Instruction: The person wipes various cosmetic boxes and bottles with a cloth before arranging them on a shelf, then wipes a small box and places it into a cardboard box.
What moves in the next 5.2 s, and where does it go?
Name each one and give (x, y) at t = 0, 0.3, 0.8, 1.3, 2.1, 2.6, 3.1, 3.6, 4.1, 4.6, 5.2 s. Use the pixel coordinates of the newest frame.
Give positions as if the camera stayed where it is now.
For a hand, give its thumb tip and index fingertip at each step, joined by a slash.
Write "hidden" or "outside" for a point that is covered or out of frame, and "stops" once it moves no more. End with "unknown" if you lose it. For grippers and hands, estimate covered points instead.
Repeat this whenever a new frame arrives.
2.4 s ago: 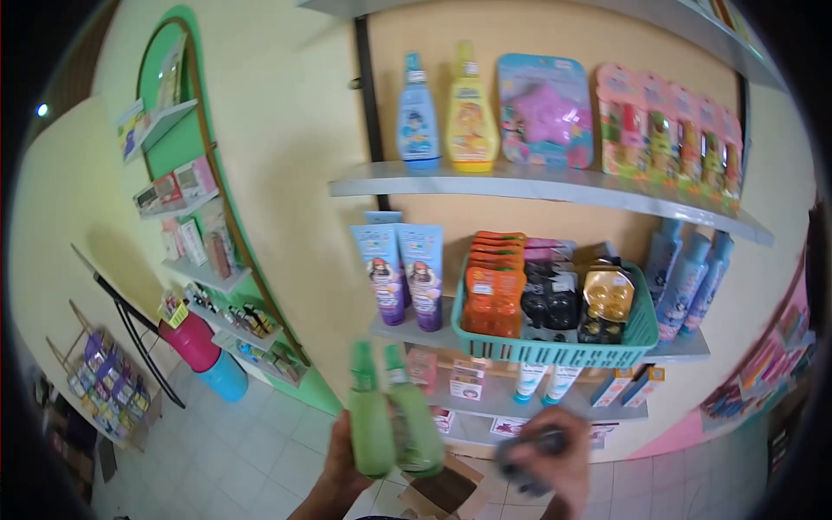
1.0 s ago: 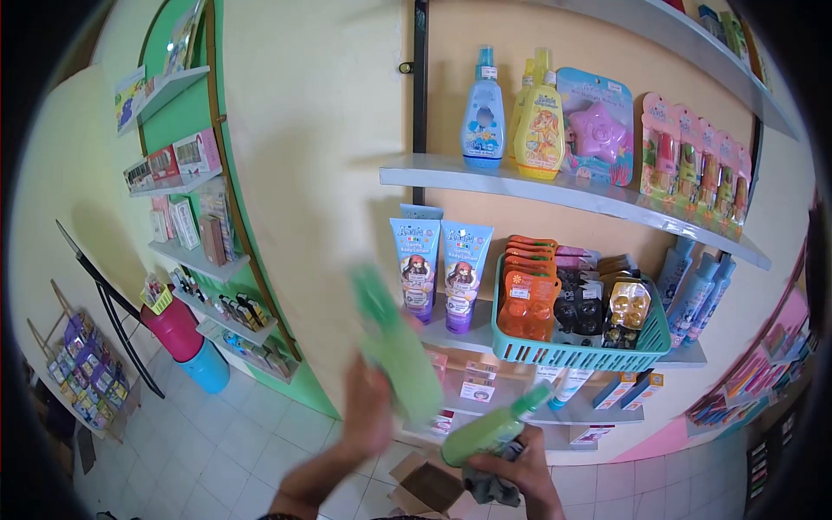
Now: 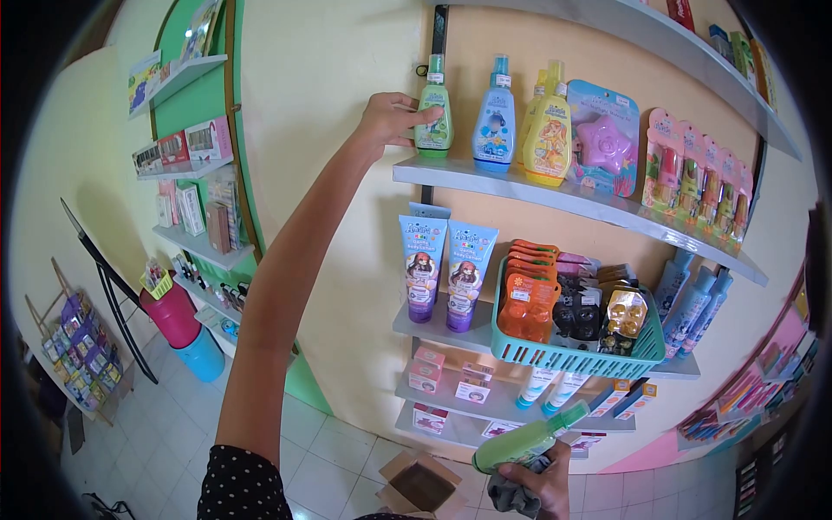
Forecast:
green spray bottle: (524, 441) (519, 440) (518, 443) (462, 383) (432, 114) stops
blue spray bottle: (495, 121) (495, 121) (495, 121) (495, 121) (495, 121) (495, 121) (503, 104) (449, 100) (459, 390) (463, 387) (471, 394)
gray cloth: (514, 494) (510, 490) (511, 492) (477, 469) (499, 480) (505, 480) (503, 493) (525, 477) (494, 428) (482, 441) (524, 420)
left hand: (443, 114)/(419, 111) (446, 112)/(423, 110) (420, 110)/(394, 101) (468, 416)/(463, 369) (441, 107)/(420, 97) (434, 111)/(412, 102) (524, 129)/(482, 119) (471, 119)/(429, 108) (452, 414)/(456, 372) (449, 404)/(467, 373) (460, 405)/(471, 375)
right hand: (505, 465)/(526, 436) (495, 467)/(505, 446) (498, 467)/(509, 446) (460, 453)/(471, 414) (484, 459)/(490, 432) (490, 459)/(497, 435) (491, 469)/(493, 453) (536, 439)/(513, 438) (487, 414)/(506, 376) (477, 442)/(486, 418) (532, 425)/(544, 400)

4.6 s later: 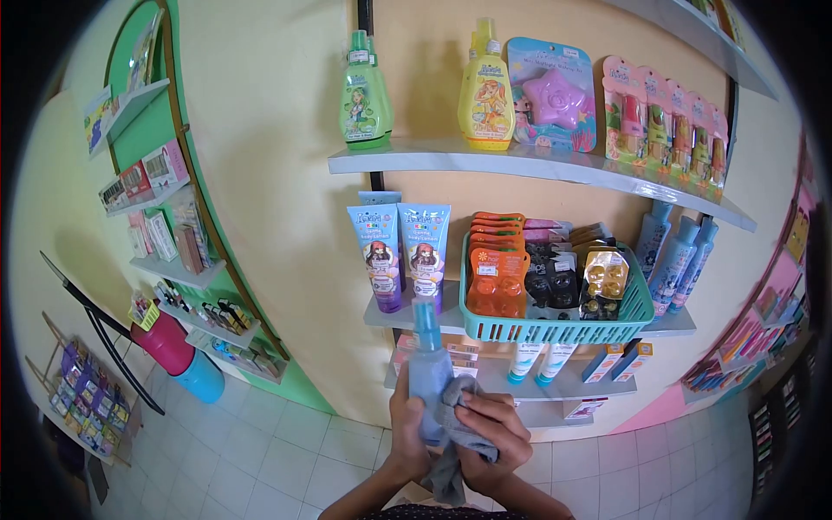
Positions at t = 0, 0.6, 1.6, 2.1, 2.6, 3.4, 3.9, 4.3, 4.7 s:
blue spray bottle: (430, 377) (440, 384) (514, 377) (658, 144) (619, 105) (621, 116) stops
yellow spray bottle: (489, 96) (489, 96) (489, 96) (489, 96) (489, 96) (477, 78) (470, 322) (489, 328) (413, 67)
gray cloth: (459, 432) (500, 406) (547, 434) (670, 277) (660, 206) (719, 312) (489, 424) (509, 419) (570, 419)
left hand: (412, 399)/(436, 361) (426, 398)/(440, 363) (519, 403)/(509, 364) (664, 189)/(632, 158) (629, 129)/(599, 112) (518, 116)/(456, 73) (444, 387)/(487, 320) (484, 377)/(479, 315) (450, 93)/(397, 63)
right hand: (456, 432)/(458, 408) (509, 410)/(519, 382) (545, 416)/(561, 392) (648, 220)/(653, 198) (632, 157)/(637, 136) (761, 216)/(745, 185) (492, 420)/(501, 379) (520, 404)/(524, 366) (591, 410)/(589, 380)

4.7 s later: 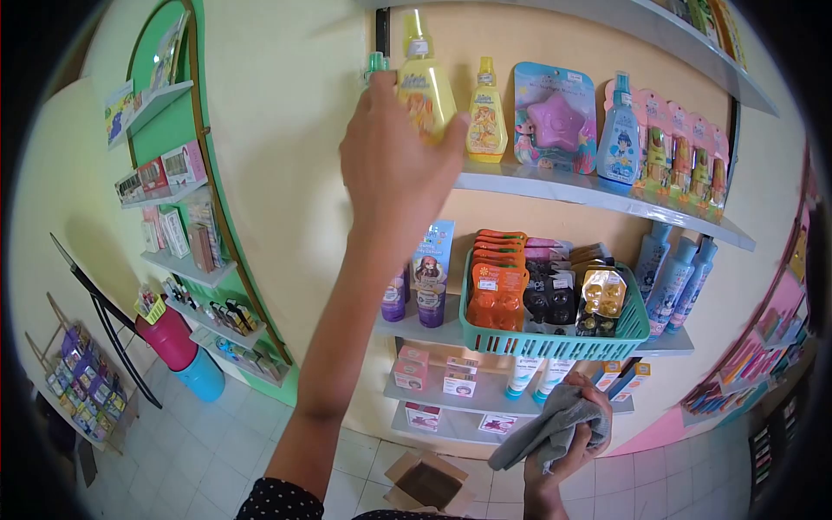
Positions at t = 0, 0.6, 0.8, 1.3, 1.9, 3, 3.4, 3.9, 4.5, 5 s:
yellow spray bottle: (424, 91) (431, 101) (433, 100) (436, 99) (433, 117) stops
yellow spray bottle: (485, 118) (485, 118) (485, 118) (485, 118) (488, 120) (490, 398) (493, 393) (545, 285) (491, 82) (477, 82)
gray cloth: (559, 426) (556, 428) (553, 426) (554, 424) (568, 430) (526, 393) (523, 407) (571, 366) (571, 131) (553, 147)
left hand: (456, 116)/(409, 87) (452, 130)/(412, 109) (453, 128)/(415, 107) (459, 127)/(417, 105) (510, 112)/(483, 55) (494, 412)/(468, 341) (501, 410)/(464, 338) (500, 387)/(437, 293) (359, 412)/(340, 369) (352, 411)/(339, 374)
right hand: (580, 418)/(579, 390) (582, 418)/(577, 390) (579, 416)/(573, 388) (576, 414)/(572, 389) (588, 422)/(588, 397) (523, 382)/(529, 365) (536, 390)/(528, 383) (541, 301)/(572, 258) (475, 66)/(493, 72) (467, 92)/(468, 94)

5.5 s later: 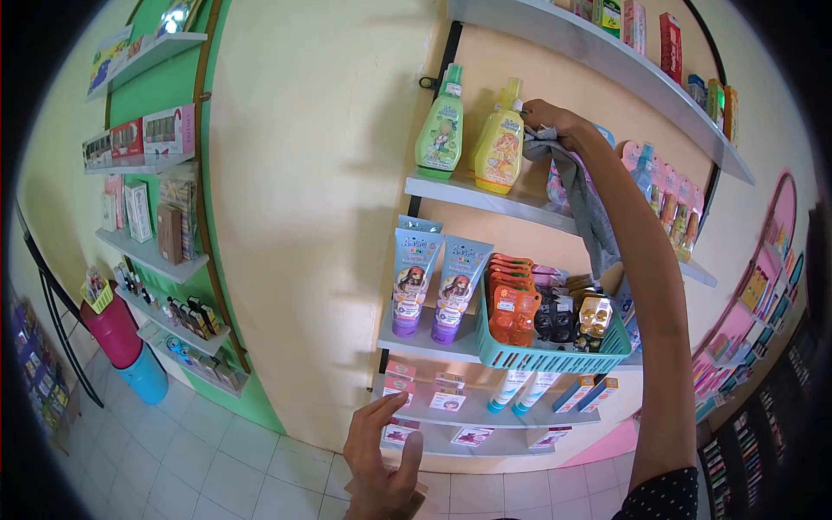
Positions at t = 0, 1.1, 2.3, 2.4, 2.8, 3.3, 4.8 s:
blue spray bottle: (642, 175) (642, 175) (665, 207) (644, 288) (489, 405) (459, 399) (538, 156)
gray cloth: (580, 192) (581, 194) (648, 284) (656, 339) (547, 443) (489, 422) (574, 244)
left hand: (418, 432)/(402, 398) (428, 434)/(414, 400) (495, 433)/(478, 391) (523, 432)/(490, 374) (450, 414)/(473, 387) (445, 425)/(449, 405) (489, 428)/(470, 383)
right hand: (520, 127)/(510, 124) (518, 128)/(512, 131) (652, 222)/(653, 217) (620, 332)/(631, 288) (510, 444)/(515, 369) (472, 427)/(481, 401) (543, 181)/(552, 172)

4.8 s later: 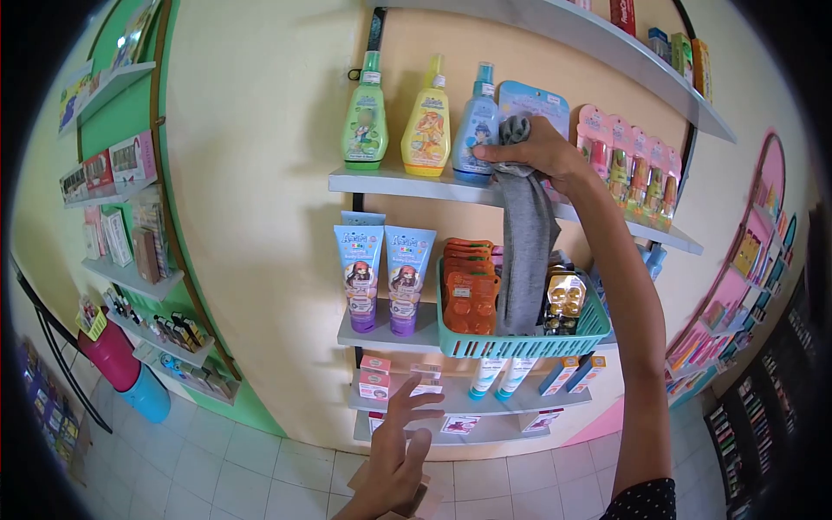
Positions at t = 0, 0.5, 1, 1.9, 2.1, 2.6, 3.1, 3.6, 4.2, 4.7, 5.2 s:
blue pack with pink star makeup kit: (536, 114) (536, 114) (536, 114) (542, 119) (557, 109) (531, 384) (451, 387) (451, 400) (450, 414) (427, 423) (443, 409)
gray cloth: (524, 221) (531, 220) (553, 206) (576, 242) (582, 238) (563, 409) (480, 399) (469, 400) (500, 437) (442, 456) (462, 458)
left hand: (428, 426)/(416, 378) (435, 422)/(422, 379) (427, 422)/(416, 381) (432, 419)/(420, 380) (437, 419)/(422, 380) (507, 477)/(477, 371) (450, 426)/(435, 404) (455, 438)/(444, 410) (437, 440)/(431, 418) (409, 440)/(427, 429) (436, 427)/(437, 412)
right hand: (478, 157)/(493, 146) (484, 162)/(498, 140) (521, 153)/(523, 134) (539, 154)/(553, 104) (555, 150)/(575, 99) (520, 430)/(556, 340) (486, 404)/(506, 377) (464, 418)/(465, 390) (487, 421)/(482, 414) (425, 468)/(437, 439) (434, 455)/(457, 434)

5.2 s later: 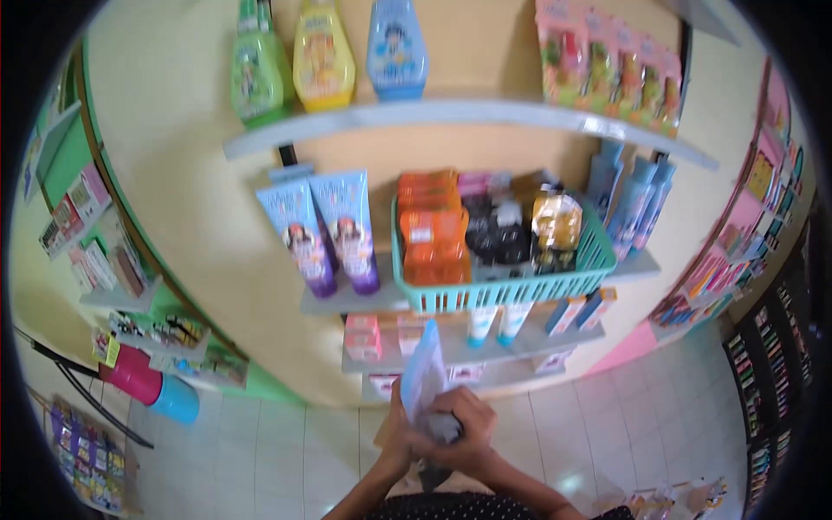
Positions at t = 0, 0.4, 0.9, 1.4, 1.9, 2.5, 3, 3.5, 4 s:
blue pack with pink star makeup kit: (421, 374) (575, 315) outside (513, 21) (498, 32) (491, 36) stops
pink lip balm blister pack: (564, 52) (564, 52) (564, 52) (564, 52) (564, 52) (563, 44) (555, 35) (550, 284) (505, 349)
gray cloth: (439, 435) (555, 430) (628, 413) (637, 393) (639, 384) (639, 390) (645, 406) (636, 389) (533, 410)
left hand: (409, 400)/(417, 376) (563, 401)/(538, 285) (588, 26)/outside (532, 37)/(488, 2) (515, 48)/(472, 14) (600, 60)/(564, 18) (589, 57)/(560, 29) (563, 333)/(561, 276) (507, 401)/(512, 359)
right hand: (408, 433)/(430, 409) (546, 403)/(569, 377) (661, 382)/(650, 341) (659, 358)/(644, 339) (661, 348)/(645, 334) (663, 353)/(645, 343) (669, 369)/(655, 357) (677, 340)/(660, 330) (516, 445)/(527, 425)

